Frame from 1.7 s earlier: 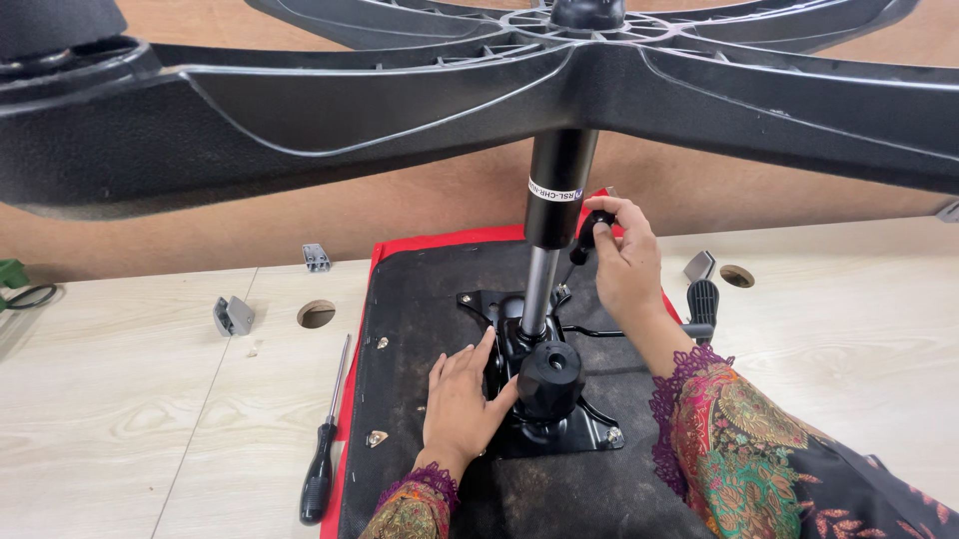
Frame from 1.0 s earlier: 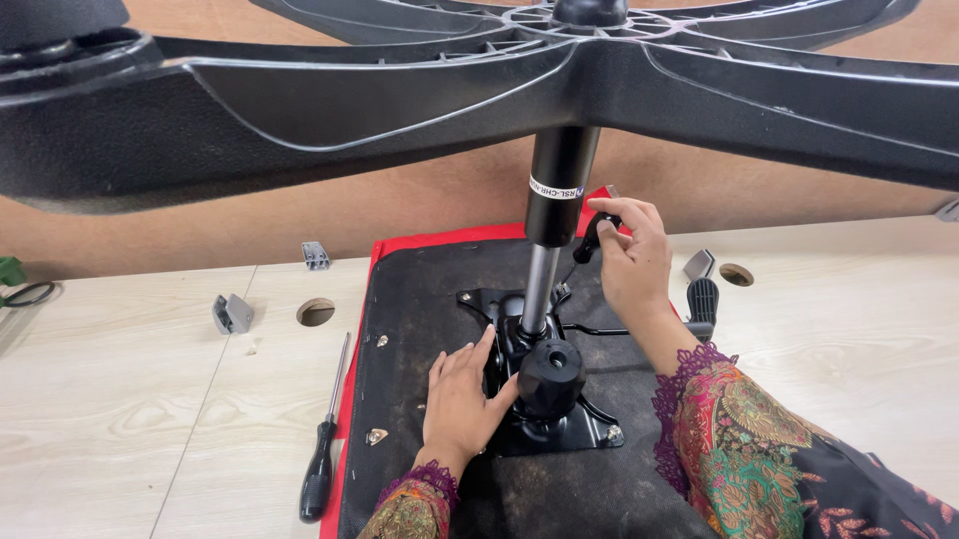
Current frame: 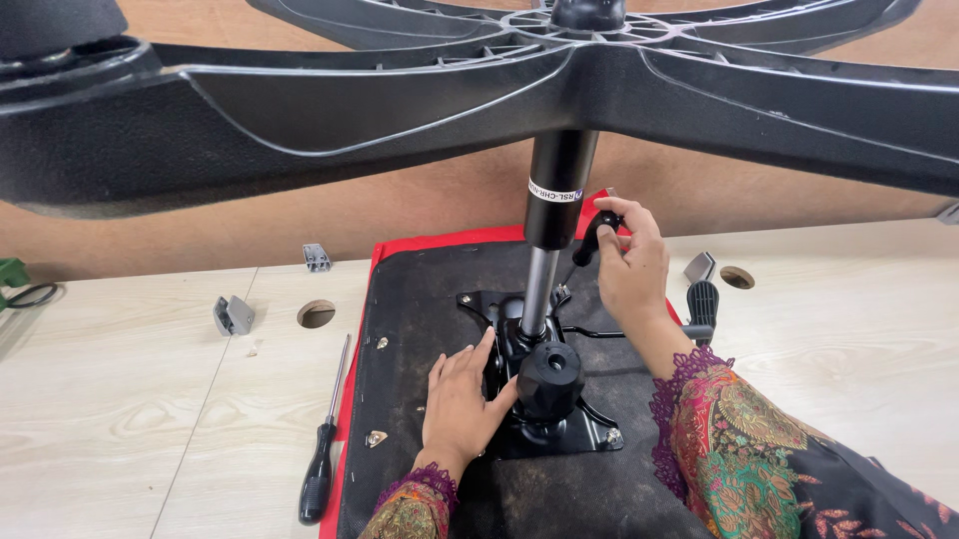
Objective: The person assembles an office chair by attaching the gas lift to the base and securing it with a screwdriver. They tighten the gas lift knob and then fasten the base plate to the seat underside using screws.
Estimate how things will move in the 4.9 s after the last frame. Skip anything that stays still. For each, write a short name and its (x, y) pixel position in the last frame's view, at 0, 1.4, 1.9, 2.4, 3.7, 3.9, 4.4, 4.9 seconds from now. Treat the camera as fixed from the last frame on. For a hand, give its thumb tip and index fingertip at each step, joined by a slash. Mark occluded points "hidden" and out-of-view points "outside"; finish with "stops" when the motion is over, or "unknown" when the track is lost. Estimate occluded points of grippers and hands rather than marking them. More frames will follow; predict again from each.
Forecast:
black-handled screwdriver: (586, 250) (590, 253) (587, 249) (582, 249) (611, 279) (613, 279) (674, 338) (645, 384)
right hand: (604, 227)/(599, 201) (597, 223)/(599, 203) (604, 223)/(598, 197) (599, 222)/(586, 199) (625, 268)/(657, 258) (620, 280)/(639, 260) (689, 346)/(707, 325) (651, 407)/(673, 390)

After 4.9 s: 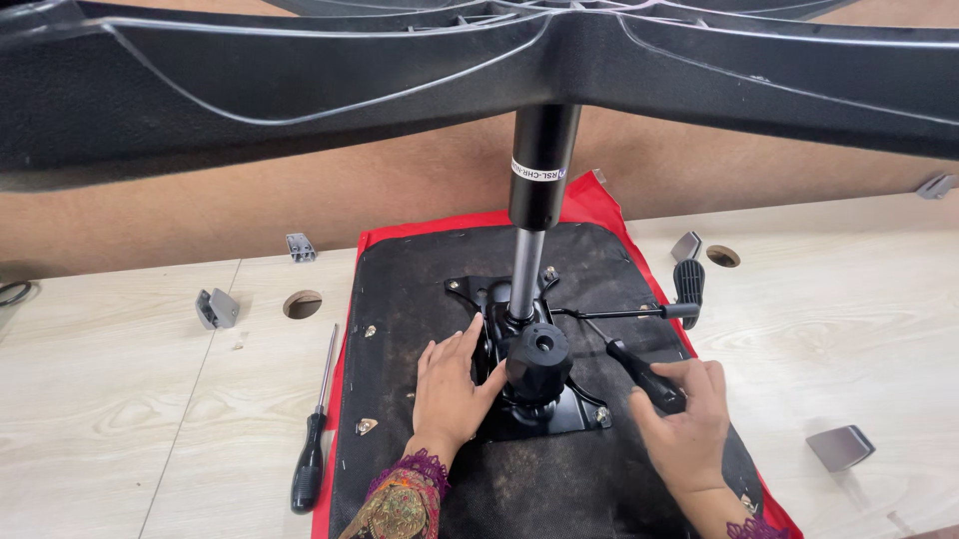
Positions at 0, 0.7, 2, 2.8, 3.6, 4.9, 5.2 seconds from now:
black-handled screwdriver: (632, 367) (606, 361) hidden hidden hidden hidden hidden
right hand: (638, 390)/(660, 372) (620, 343)/(640, 342) (555, 264)/(555, 264) (545, 263)/(556, 257) (554, 263)/(556, 264) (548, 266)/(553, 264) (540, 267)/(549, 256)

